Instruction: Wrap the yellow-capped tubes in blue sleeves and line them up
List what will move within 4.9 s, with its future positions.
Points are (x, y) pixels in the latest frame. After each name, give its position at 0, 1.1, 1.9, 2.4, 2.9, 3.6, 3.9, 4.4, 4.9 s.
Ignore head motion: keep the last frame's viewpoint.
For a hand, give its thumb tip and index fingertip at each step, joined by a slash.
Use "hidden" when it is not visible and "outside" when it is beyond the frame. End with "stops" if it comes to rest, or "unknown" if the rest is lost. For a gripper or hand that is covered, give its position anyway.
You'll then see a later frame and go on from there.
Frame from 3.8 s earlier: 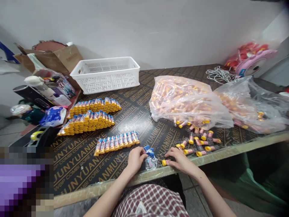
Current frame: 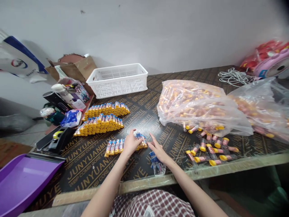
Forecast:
yellow-capped pink tube: (190, 156) (187, 155) (168, 153) (163, 156) (157, 160) (160, 166) (160, 166) (135, 142) (135, 142)
blue and clear sleeve: hidden (155, 156) (152, 153) (151, 150) (154, 154) (159, 161) (159, 161) (133, 140) (134, 139)
left hand: (143, 139)/(137, 130) (154, 160)/(152, 161) (154, 155)/(149, 151) (146, 147)/(146, 150) (155, 152)/(154, 149) (163, 163)/(163, 163) (162, 162)/(163, 163) (142, 142)/(137, 139) (139, 137)/(136, 139)
right hand: (150, 143)/(150, 134) (186, 154)/(183, 148) (175, 160)/(171, 155) (171, 166)/(167, 159) (166, 168)/(160, 158) (164, 176)/(162, 152) (164, 176)/(162, 151) (167, 167)/(172, 145) (183, 150)/(184, 142)

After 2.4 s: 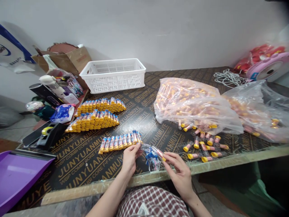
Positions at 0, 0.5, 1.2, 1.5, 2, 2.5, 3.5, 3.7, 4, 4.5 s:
yellow-capped pink tube: (158, 153) (153, 157) (156, 164) (156, 163) (130, 140) stops
yellow-capped pink tube: (188, 146) (188, 146) (188, 146) (188, 146) (188, 146) (188, 146) (175, 147) (173, 151) (164, 154) (154, 155)
blue and clear sleeve: (146, 148) (149, 151) (155, 158) (155, 158) (129, 137) stops
left hand: (141, 144)/(141, 147) (150, 150)/(150, 147) (158, 160)/(159, 160) (157, 160)/(158, 160) (138, 139)/(133, 137) (135, 134)/(132, 136) (151, 155)/(146, 154) (151, 152)/(148, 151) (146, 146)/(145, 150) (147, 146)/(148, 149)
right hand: (166, 163)/(162, 156) (160, 164)/(155, 155) (159, 173)/(158, 149) (159, 172)/(158, 149) (162, 164)/(168, 142) (177, 147)/(179, 139) (172, 148)/(172, 142) (172, 153)/(173, 149) (169, 161)/(165, 153) (162, 163)/(156, 156)

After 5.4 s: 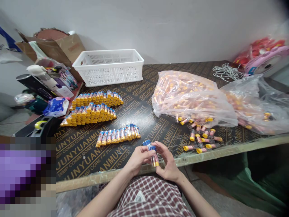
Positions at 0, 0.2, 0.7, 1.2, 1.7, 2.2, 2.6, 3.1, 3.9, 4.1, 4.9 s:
yellow-capped pink tube: (154, 156) (154, 156) (138, 142) (122, 131) (124, 132) (124, 132) (124, 132) (124, 132) hidden hidden hidden
yellow-capped pink tube: (189, 148) (189, 148) (189, 148) (189, 148) (184, 145) (168, 144) (163, 144) (158, 146) (153, 154) (155, 156) (155, 156)
blue and clear sleeve: (152, 151) (152, 151) (137, 139) (122, 129) (124, 130) (124, 130) (124, 130) (124, 130) hidden hidden hidden
blue and clear sleeve: hidden hidden hidden hidden (149, 146) (148, 146) (147, 143) (145, 141) (151, 148) (154, 151) (154, 151)
left hand: (156, 152)/(157, 153) (155, 152)/(157, 152) (140, 137)/(136, 135) (126, 126)/(123, 125) (148, 151)/(147, 151) (146, 149)/(146, 151) (148, 144)/(143, 141) (141, 138)/(140, 141) (154, 149)/(154, 148) (157, 154)/(156, 154) (157, 154)/(156, 154)
right hand: (158, 165)/(156, 143) (158, 165)/(157, 143) (156, 159)/(162, 136) (172, 146)/(171, 137) (185, 148)/(179, 142) (168, 145)/(167, 142) (168, 151)/(166, 146) (164, 155)/(161, 148) (159, 160)/(156, 142) (159, 164)/(156, 143) (157, 164)/(158, 142)

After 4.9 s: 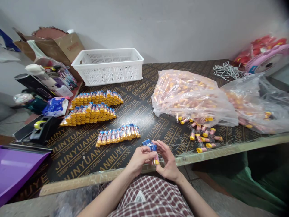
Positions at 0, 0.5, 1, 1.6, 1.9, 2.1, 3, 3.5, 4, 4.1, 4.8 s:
yellow-capped pink tube: (155, 156) (113, 131) hidden hidden hidden hidden hidden hidden hidden hidden hidden
yellow-capped pink tube: hidden hidden hidden (174, 141) (172, 142) (166, 139) (157, 147) (151, 151) (153, 152) (154, 154) (154, 155)
yellow-capped pink tube: hidden hidden hidden (178, 132) (168, 134) stops
blue and clear sleeve: (154, 151) (113, 130) hidden hidden hidden hidden hidden hidden hidden hidden hidden
blue and clear sleeve: hidden hidden hidden (148, 145) (147, 145) (147, 144) (145, 141) (148, 146) (152, 147) (153, 148) (153, 149)
left hand: (157, 153)/(156, 154) (126, 130)/(120, 128) (135, 137)/(133, 138) (146, 148)/(147, 150) (147, 147)/(145, 148) (148, 145)/(142, 143) (139, 137)/(139, 140) (149, 144)/(146, 139) (156, 154)/(155, 150) (157, 154)/(156, 153) (156, 151)/(156, 152)
right hand: (157, 164)/(158, 142) (161, 154)/(167, 135) (189, 131)/(195, 127) (172, 141)/(172, 136) (169, 143)/(167, 138) (168, 142)/(164, 135) (162, 155)/(158, 148) (158, 158)/(154, 145) (157, 158)/(159, 138) (158, 160)/(157, 139) (158, 164)/(156, 141)

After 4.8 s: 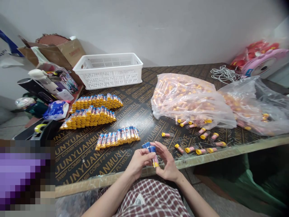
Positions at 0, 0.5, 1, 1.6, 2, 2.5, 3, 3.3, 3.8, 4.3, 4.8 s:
yellow-capped pink tube: (154, 157) (154, 157) (143, 151) hidden hidden hidden hidden hidden hidden hidden hidden
yellow-capped pink tube: (167, 135) (167, 135) (167, 135) (163, 138) (168, 143) (166, 143) (163, 144) (159, 146) (149, 150) (152, 155) (153, 157)
blue and clear sleeve: (153, 152) (152, 152) (142, 147) hidden hidden hidden hidden hidden hidden hidden hidden
left hand: (156, 154)/(156, 154) (155, 154)/(156, 155) (144, 146)/(141, 148) (137, 141)/(135, 142) (146, 151)/(146, 153) (144, 152)/(145, 151) (145, 148)/(142, 147) (143, 143)/(142, 143) (140, 140)/(141, 143) (153, 150)/(154, 151) (155, 153)/(155, 155)
right hand: (158, 167)/(155, 144) (157, 166)/(156, 143) (154, 153)/(158, 133) (163, 141)/(161, 136) (167, 146)/(163, 142) (165, 145)/(163, 136) (166, 150)/(162, 144) (164, 155)/(161, 147) (158, 158)/(152, 151) (157, 161)/(155, 142) (156, 165)/(154, 143)

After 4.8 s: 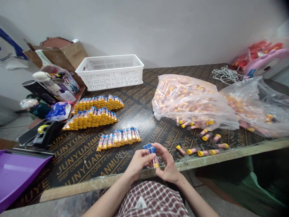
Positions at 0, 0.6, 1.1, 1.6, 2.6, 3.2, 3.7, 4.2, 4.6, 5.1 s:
yellow-capped pink tube: (154, 159) (110, 139) hidden hidden hidden hidden hidden hidden hidden hidden
yellow-capped pink tube: (181, 150) (181, 150) (178, 148) (170, 146) (159, 149) (158, 149) (150, 154) (153, 160) (154, 160) (150, 159)
blue and clear sleeve: (153, 153) (110, 136) hidden hidden hidden hidden hidden hidden hidden hidden
blue and clear sleeve: hidden hidden (146, 150) (147, 151) (147, 145) (144, 143) (146, 150) (151, 155) (152, 154) (148, 154)
left hand: (156, 155)/(156, 157) (112, 134)/(108, 137) (147, 155)/(146, 155) (145, 152)/(144, 154) (143, 143)/(143, 147) (139, 141)/(140, 146) (141, 142)/(144, 145) (155, 156)/(157, 156) (156, 157)/(158, 155) (152, 156)/(152, 155)
right hand: (157, 166)/(155, 145) (169, 147)/(170, 138) (177, 148)/(175, 139) (171, 148)/(168, 145) (166, 158)/(163, 151) (164, 158)/(160, 150) (158, 162)/(152, 155) (159, 168)/(154, 146) (159, 170)/(154, 148) (156, 167)/(155, 143)

